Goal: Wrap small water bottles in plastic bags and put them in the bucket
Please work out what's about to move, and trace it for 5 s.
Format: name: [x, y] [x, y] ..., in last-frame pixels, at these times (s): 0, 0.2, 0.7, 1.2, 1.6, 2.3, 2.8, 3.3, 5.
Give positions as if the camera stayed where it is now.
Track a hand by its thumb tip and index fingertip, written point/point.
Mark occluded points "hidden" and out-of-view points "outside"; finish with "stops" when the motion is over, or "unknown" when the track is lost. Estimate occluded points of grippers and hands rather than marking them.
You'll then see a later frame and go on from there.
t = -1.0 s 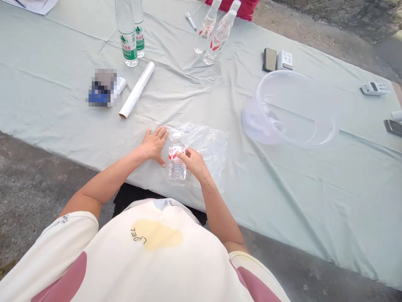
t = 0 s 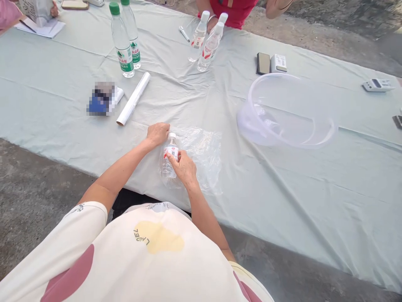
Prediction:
small water bottle with red and white label: [170, 156] [170, 156] [170, 155] [170, 157] [179, 160] [203, 159] [219, 167] [228, 169] [230, 81]
clear plastic bag: [196, 158] [196, 159] [198, 157] [193, 157] [197, 164] [217, 164] [223, 168] [230, 171] [227, 81]
left hand: [165, 132]/[168, 133] [165, 122]/[165, 124] [158, 173]/[153, 179] [159, 179]/[160, 183] [169, 178]/[172, 181] [214, 203]/[220, 191] [217, 244]/[219, 242] [224, 198]/[220, 199] [188, 136]/[192, 136]
right hand: [168, 153]/[175, 158] [169, 152]/[175, 157] [174, 152]/[178, 148] [168, 135]/[166, 138] [179, 143]/[182, 142] [226, 149]/[222, 144] [221, 153]/[227, 152] [230, 155]/[232, 143] [230, 59]/[239, 60]

